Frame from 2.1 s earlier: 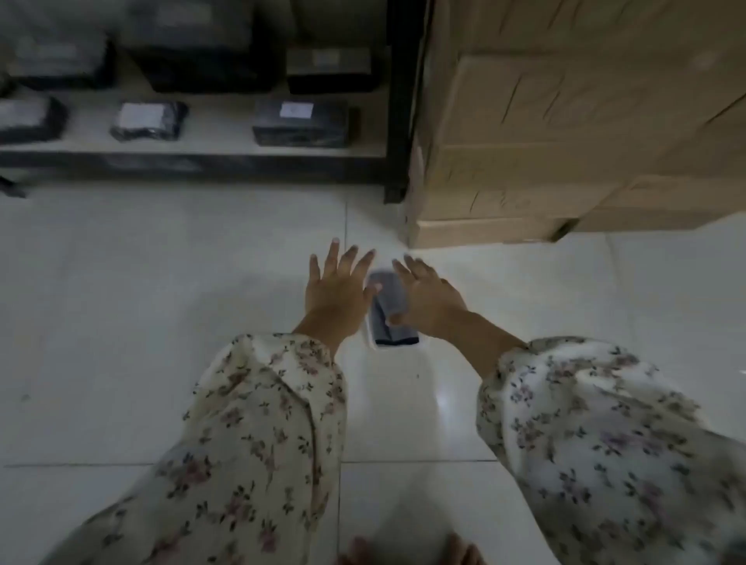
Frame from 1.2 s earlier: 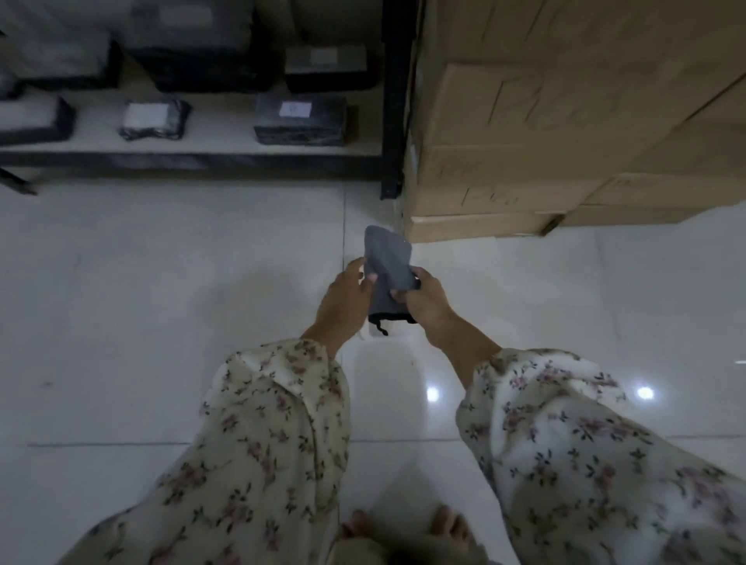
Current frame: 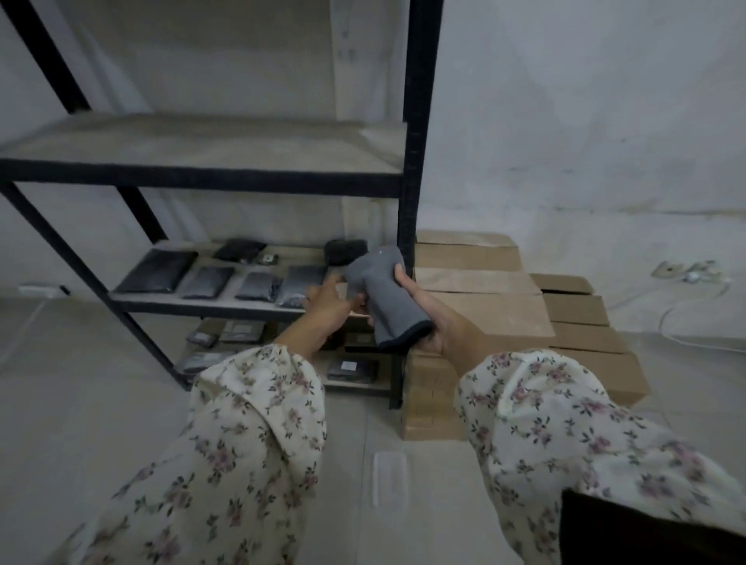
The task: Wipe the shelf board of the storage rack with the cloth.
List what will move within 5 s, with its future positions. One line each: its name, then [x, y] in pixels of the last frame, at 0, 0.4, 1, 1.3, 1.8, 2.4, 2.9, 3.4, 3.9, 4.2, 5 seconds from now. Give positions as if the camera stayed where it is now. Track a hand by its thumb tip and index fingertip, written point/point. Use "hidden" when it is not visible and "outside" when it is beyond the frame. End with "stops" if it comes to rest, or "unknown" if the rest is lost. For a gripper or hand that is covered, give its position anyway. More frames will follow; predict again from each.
grey cloth with black trim: [387, 298] [340, 177] [365, 140] [391, 121] [400, 132] [367, 142] [352, 138] [399, 117] [409, 127] [373, 113] [366, 106]
left hand: [370, 294]/[349, 282] [306, 169]/[304, 150] [316, 153]/[316, 140] [320, 149]/[322, 139] [320, 150]/[323, 140] [327, 149]/[332, 139] [320, 151]/[327, 141] [322, 150]/[329, 141] [331, 142]/[338, 134] [326, 138]/[337, 131] [325, 138]/[330, 127]
right hand: [394, 266]/[371, 296] [342, 156]/[353, 166] [365, 143]/[379, 135] [393, 131]/[404, 118] [396, 131]/[417, 132] [370, 148]/[369, 141] [360, 140]/[356, 130] [399, 122]/[413, 121] [403, 120]/[418, 132] [370, 111]/[370, 108] [372, 111]/[362, 102]

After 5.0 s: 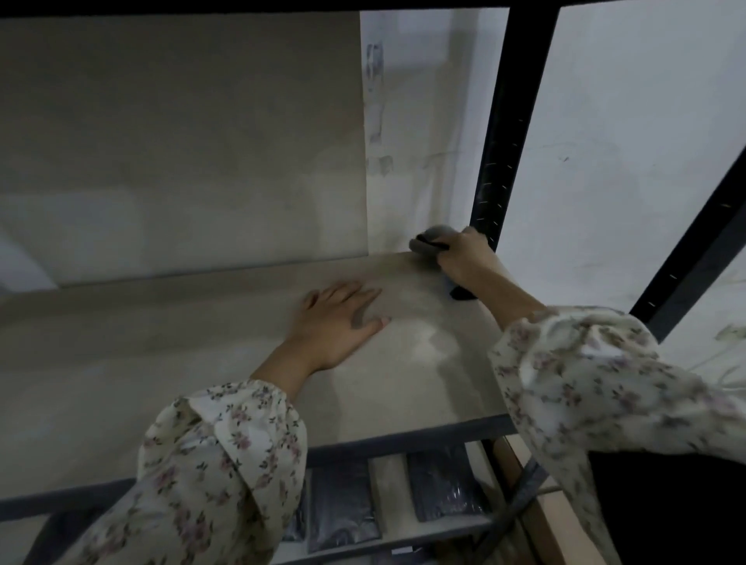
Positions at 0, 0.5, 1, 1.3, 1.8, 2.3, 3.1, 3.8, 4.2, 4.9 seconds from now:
grey cloth with black trim: [438, 249] [400, 259] [403, 296] [403, 271] [409, 291] [409, 318] [463, 336] [390, 339] [374, 301] [423, 321]
left hand: [385, 316]/[378, 284] [383, 315]/[379, 284] [367, 324]/[366, 301] [346, 351]/[353, 318] [351, 356]/[356, 321] [354, 361]/[357, 327] [350, 384]/[354, 346] [377, 309]/[365, 284] [391, 321]/[380, 276] [426, 325]/[424, 300]
right hand: [445, 253]/[420, 235] [411, 266]/[388, 262] [421, 297]/[389, 300] [422, 279]/[388, 279] [430, 294]/[396, 295] [428, 327]/[399, 318] [472, 354]/[464, 329] [397, 338]/[390, 344] [468, 414]/[475, 342] [470, 437]/[476, 332]

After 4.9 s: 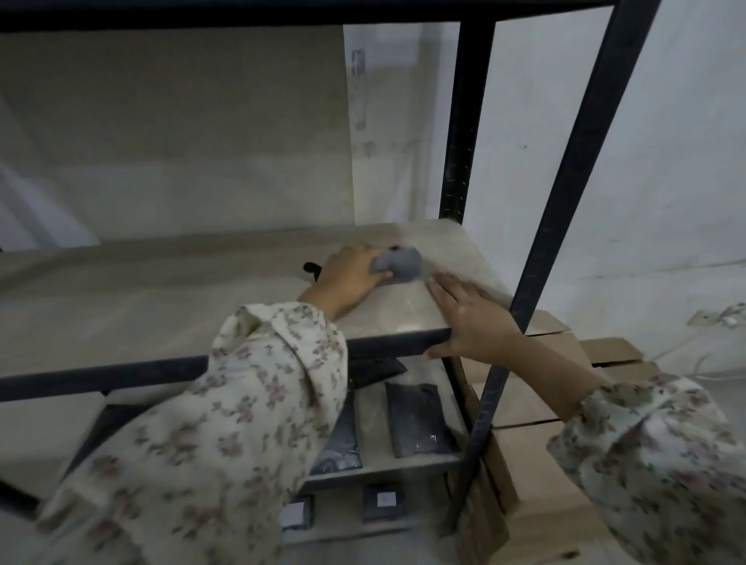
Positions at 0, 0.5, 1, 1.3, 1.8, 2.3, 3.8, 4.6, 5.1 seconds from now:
grey cloth with black trim: [390, 266] [382, 303] [400, 319] [398, 290] [405, 319] [423, 310] [355, 256] [314, 225] [297, 261]
left hand: [391, 267]/[392, 251] [364, 306]/[390, 285] [400, 321]/[407, 307] [394, 307]/[399, 279] [388, 327]/[406, 308] [410, 321]/[421, 302] [277, 300]/[292, 276] [274, 285]/[288, 265] [260, 286]/[263, 273]
right hand: [421, 350]/[430, 273] [421, 354]/[431, 274] [422, 352]/[430, 274] [423, 347]/[428, 285] [424, 343]/[428, 289] [424, 350]/[431, 288] [342, 241]/[340, 228] [302, 223]/[299, 219] [292, 272]/[279, 267]

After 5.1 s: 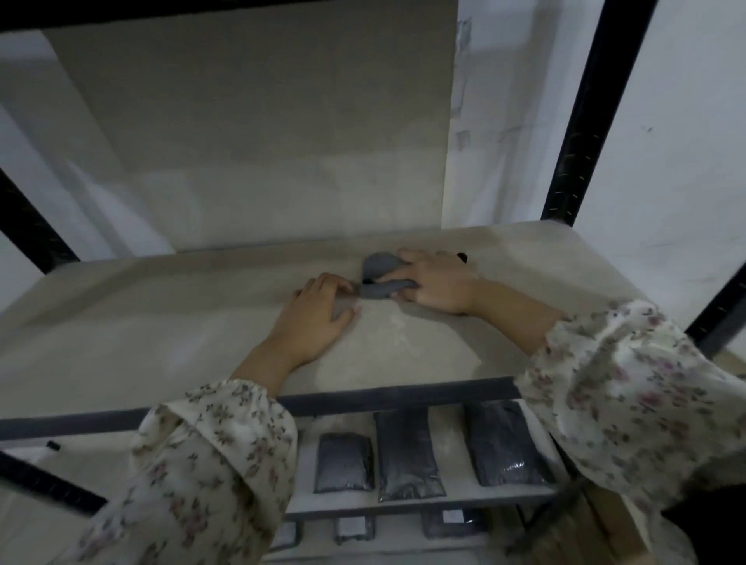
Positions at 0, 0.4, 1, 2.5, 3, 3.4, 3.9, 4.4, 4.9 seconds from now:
grey cloth with black trim: [393, 275] [398, 244] [400, 249] [359, 256] [402, 334] [411, 347] [434, 384] stops
left hand: [357, 306]/[354, 288] [346, 340]/[355, 305] [342, 343]/[353, 308] [362, 245]/[335, 214] [389, 346]/[399, 300] [402, 358]/[407, 311] [412, 392]/[433, 367] [413, 389]/[434, 361] [397, 393]/[431, 366]
right hand: [390, 288]/[371, 280] [397, 263]/[380, 244] [394, 267]/[386, 249] [423, 271]/[411, 263] [453, 392]/[446, 309] [453, 391]/[446, 309] [458, 392]/[445, 310] stops

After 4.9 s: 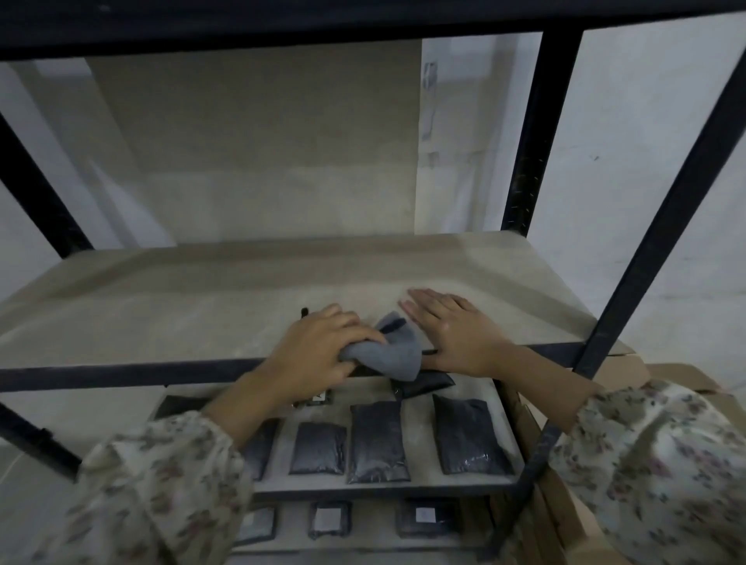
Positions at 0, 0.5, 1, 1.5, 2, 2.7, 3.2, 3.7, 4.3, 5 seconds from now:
grey cloth with black trim: [385, 348] [387, 351] [403, 370] [390, 314] [329, 304] [356, 244] [336, 230] [310, 237] [280, 266] [252, 310]
left hand: [349, 357]/[381, 339] [351, 361]/[387, 338] [369, 369]/[403, 355] [340, 314]/[332, 293] [277, 332]/[288, 303] [269, 312]/[280, 284] [273, 307]/[282, 283] [271, 305]/[282, 283] [220, 306]/[244, 287] [207, 316]/[233, 297]
right hand: [402, 362]/[402, 295] [419, 368]/[413, 296] [422, 363]/[414, 303] [366, 298]/[387, 276] [319, 311]/[334, 292] [335, 230]/[358, 230] [318, 232]/[329, 223] [299, 244]/[305, 234] [277, 276]/[282, 268] [255, 314]/[253, 312]

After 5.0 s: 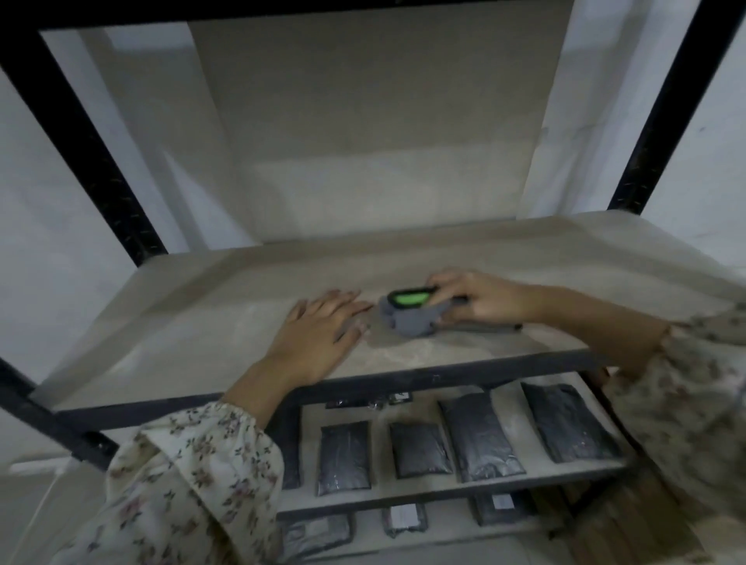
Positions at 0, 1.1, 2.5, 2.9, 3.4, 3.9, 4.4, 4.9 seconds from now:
grey cloth with black trim: [420, 312] [446, 297] [369, 229] [337, 232] [340, 231] [332, 312] [285, 262] [322, 280]
left hand: [362, 323]/[370, 298] [358, 330]/[367, 304] [312, 315]/[318, 282] [311, 312]/[317, 280] [301, 306]/[306, 291] [292, 316]/[299, 299] [287, 232]/[298, 235] [329, 291]/[332, 264]
right hand: [429, 317]/[415, 315] [452, 317]/[444, 303] [354, 226]/[373, 221] [334, 239]/[339, 239] [331, 236]/[342, 225] [331, 322]/[317, 323] [310, 249]/[328, 243] [384, 361]/[380, 296]

